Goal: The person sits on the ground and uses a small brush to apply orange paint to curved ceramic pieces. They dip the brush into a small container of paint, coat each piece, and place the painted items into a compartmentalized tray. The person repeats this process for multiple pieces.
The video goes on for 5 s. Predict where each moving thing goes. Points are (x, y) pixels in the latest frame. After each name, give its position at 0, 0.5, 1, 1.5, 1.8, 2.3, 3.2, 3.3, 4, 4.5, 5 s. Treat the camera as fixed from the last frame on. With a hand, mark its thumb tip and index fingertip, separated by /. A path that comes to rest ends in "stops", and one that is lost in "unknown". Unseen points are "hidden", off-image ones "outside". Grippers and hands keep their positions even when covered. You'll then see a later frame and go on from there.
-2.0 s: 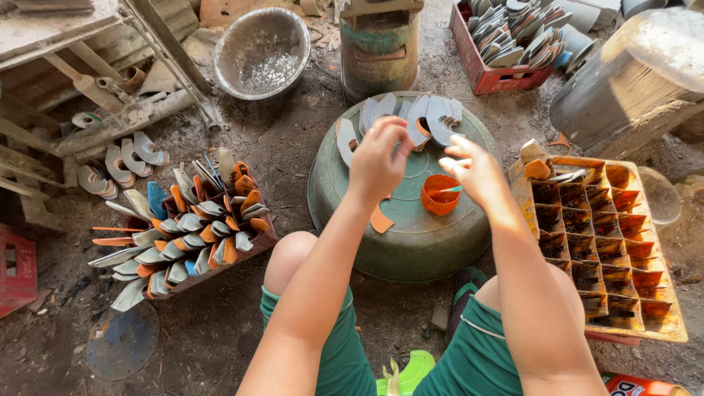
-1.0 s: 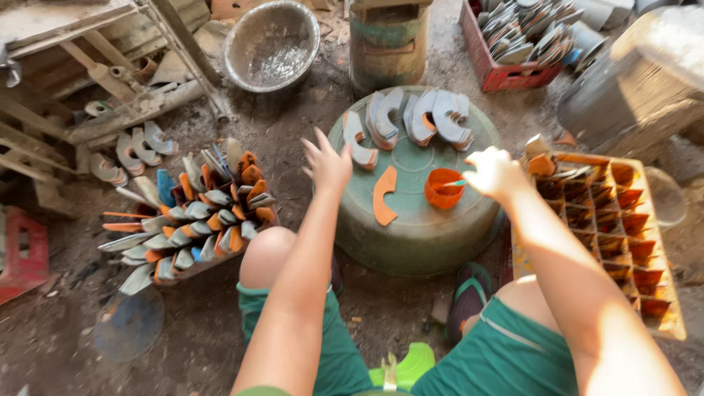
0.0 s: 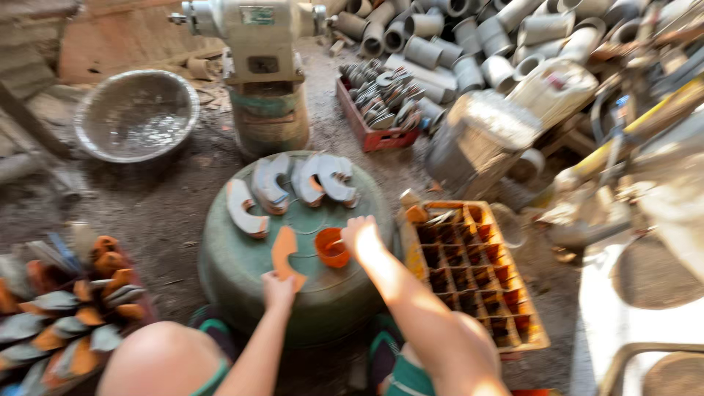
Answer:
curved orange piece: (282, 256) (296, 239) (297, 235) (304, 239) (296, 246) (302, 203) (288, 232) (292, 228) (292, 232) (293, 242) (300, 231)
green paint-stained toothbrush: (341, 240) (337, 245) (348, 235) (349, 237) (351, 232) (351, 249) (358, 247) (361, 243) (364, 241) (362, 262) (360, 258)
left hand: (293, 274)/(276, 270) (347, 265)/(311, 251) (348, 274)/(307, 247) (317, 267)/(296, 244) (309, 266)/(274, 258) (309, 215)/(303, 199) (295, 232)/(291, 220) (299, 231)/(299, 224) (300, 222)/(303, 214) (299, 237)/(302, 229) (307, 235)/(311, 227)
right hand: (351, 236)/(352, 238) (348, 252)/(348, 244) (362, 226)/(362, 229) (363, 233)/(360, 235) (366, 227)/(363, 228) (368, 250)/(365, 248) (375, 253)/(372, 249) (377, 251)/(376, 251) (380, 254)/(381, 252) (372, 272)/(375, 267) (371, 270)/(371, 270)

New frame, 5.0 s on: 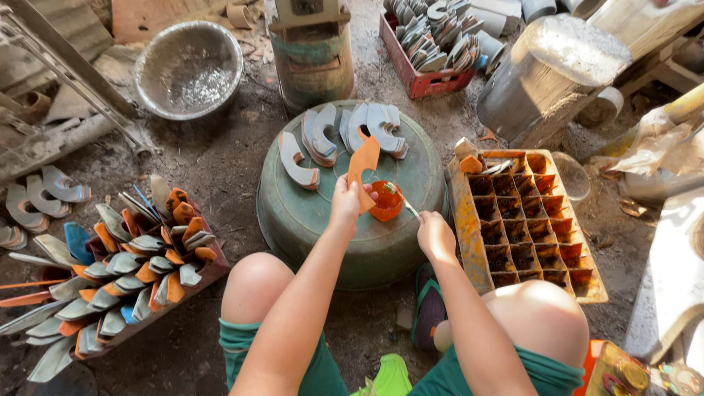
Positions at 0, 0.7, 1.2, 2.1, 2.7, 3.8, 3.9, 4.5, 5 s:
green paint-stained toothbrush: (408, 205) (408, 206) (413, 201) (411, 204) (416, 194) (418, 181) (410, 202) (419, 182) (408, 178)
right hand: (420, 216)/(419, 216) (424, 219)/(428, 212) (425, 214)/(423, 216) (424, 211)/(424, 201) (432, 204)/(432, 198) (431, 202)/(436, 196) (421, 211)/(424, 206) (437, 194)/(439, 190) (418, 198)/(415, 190)

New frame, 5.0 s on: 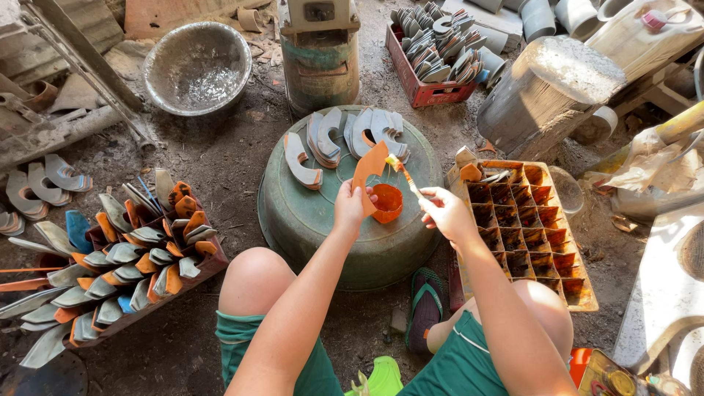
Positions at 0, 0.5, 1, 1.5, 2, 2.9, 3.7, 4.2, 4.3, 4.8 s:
green paint-stained toothbrush: (411, 184) (402, 180) (405, 190) (409, 180) (416, 172) (419, 170) (417, 162) (405, 172) (386, 185) (416, 163)
left hand: (357, 188)/(361, 181) (359, 185)/(363, 177) (357, 177)/(362, 166) (358, 181)/(364, 174) (361, 182)/(366, 175) (361, 180)/(366, 173) (360, 180)/(366, 172) (356, 180)/(362, 174) stops
right hand: (421, 204)/(418, 196) (410, 198)/(410, 189) (419, 199)/(412, 200) (421, 193)/(423, 179) (421, 189)/(423, 182) (423, 188)/(426, 180) (426, 182)/(427, 171) (409, 187)/(412, 178) (401, 194)/(400, 184) (427, 181)/(427, 172)

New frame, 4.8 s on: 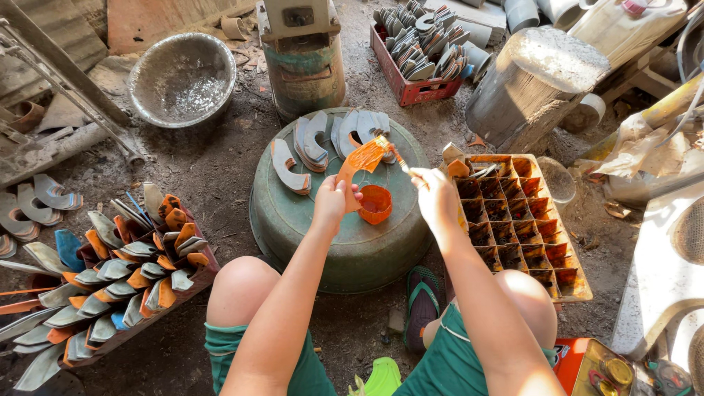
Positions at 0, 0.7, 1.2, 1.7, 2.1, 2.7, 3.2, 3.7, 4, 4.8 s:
curved orange piece: (354, 163) (356, 161) (357, 163) (364, 162) (367, 172) (377, 163) (362, 158) (365, 154) (380, 163) (361, 156)
green paint-stained toothbrush: (401, 163) (412, 161) (380, 183) (403, 164) (403, 171) (410, 171) (390, 180) (386, 180) (415, 167) (411, 165)
left hand: (342, 181)/(349, 177) (345, 194)/(341, 175) (337, 193)/(345, 175) (338, 190)/(350, 172) (343, 194)/(354, 177) (351, 187)/(364, 170) (346, 183)/(344, 147) (345, 178)/(339, 141) (358, 186)/(351, 144) (344, 169)/(357, 169)
right hand: (414, 180)/(413, 171) (423, 175)/(417, 169) (397, 195)/(392, 183) (410, 183)/(407, 170) (406, 186)/(403, 173) (414, 185)/(413, 172) (402, 193)/(397, 180) (403, 193)/(397, 182) (422, 179)/(419, 165) (415, 181)/(416, 166)

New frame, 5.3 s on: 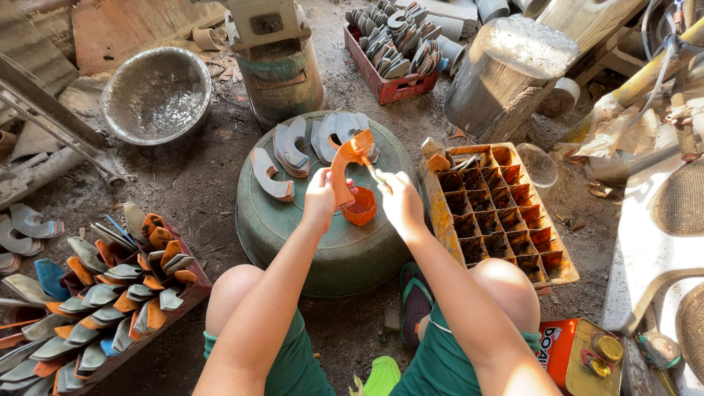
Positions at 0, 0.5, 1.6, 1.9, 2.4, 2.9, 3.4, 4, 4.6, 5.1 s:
curved orange piece: (341, 162) (343, 162) (330, 164) (344, 162) (339, 158) (338, 160) (352, 167) (340, 160) (333, 156) (343, 140)
green paint-stained toothbrush: (374, 173) (388, 164) (354, 181) (383, 164) (372, 174) (361, 182) (401, 161) (364, 190) (391, 155) (396, 149)
left hand: (329, 174)/(340, 172) (328, 175)/(339, 173) (319, 172)/(330, 172) (333, 171)/(345, 172) (327, 168)/(339, 166) (320, 165)/(330, 167) (351, 192)/(343, 176) (336, 193)/(319, 156) (314, 168)/(326, 169) (349, 178)/(346, 169)
right hand: (379, 187)/(378, 175) (393, 175)/(392, 162) (367, 191)/(363, 177) (392, 175)/(390, 161) (382, 187)/(377, 173) (371, 194)/(366, 180) (408, 171)/(407, 158) (380, 197)/(373, 185) (389, 172)/(399, 166) (375, 175)/(377, 170)

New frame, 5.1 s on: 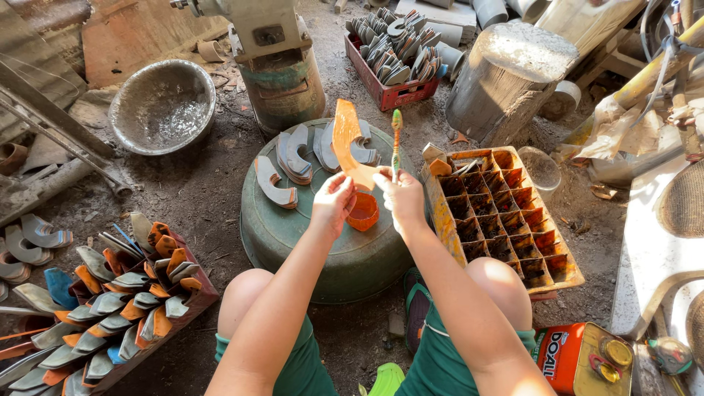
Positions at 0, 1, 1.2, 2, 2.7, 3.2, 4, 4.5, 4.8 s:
curved orange piece: (343, 144) (365, 185) (348, 181) (345, 180) (353, 185) (354, 186) (360, 191) (357, 184) (357, 185)
green paint-stained toothbrush: (396, 152) (403, 154) (390, 195) (392, 203) (390, 192) (380, 198) (390, 187) (395, 180) (393, 186)
left hand: (350, 181)/(347, 172) (336, 198)/(339, 187) (329, 206)/(326, 189) (332, 204)/(327, 190) (329, 203)/(332, 199) (328, 206)/(332, 198) (329, 207)/(334, 204) (334, 212)/(333, 199) (330, 203)/(333, 196)
right hand: (376, 177)/(378, 173) (407, 170)/(410, 176) (399, 194)/(401, 195) (403, 207)/(404, 206) (398, 205)/(395, 195) (396, 202)/(392, 194) (399, 196)/(395, 187) (408, 189)/(404, 177) (404, 194)/(400, 186)

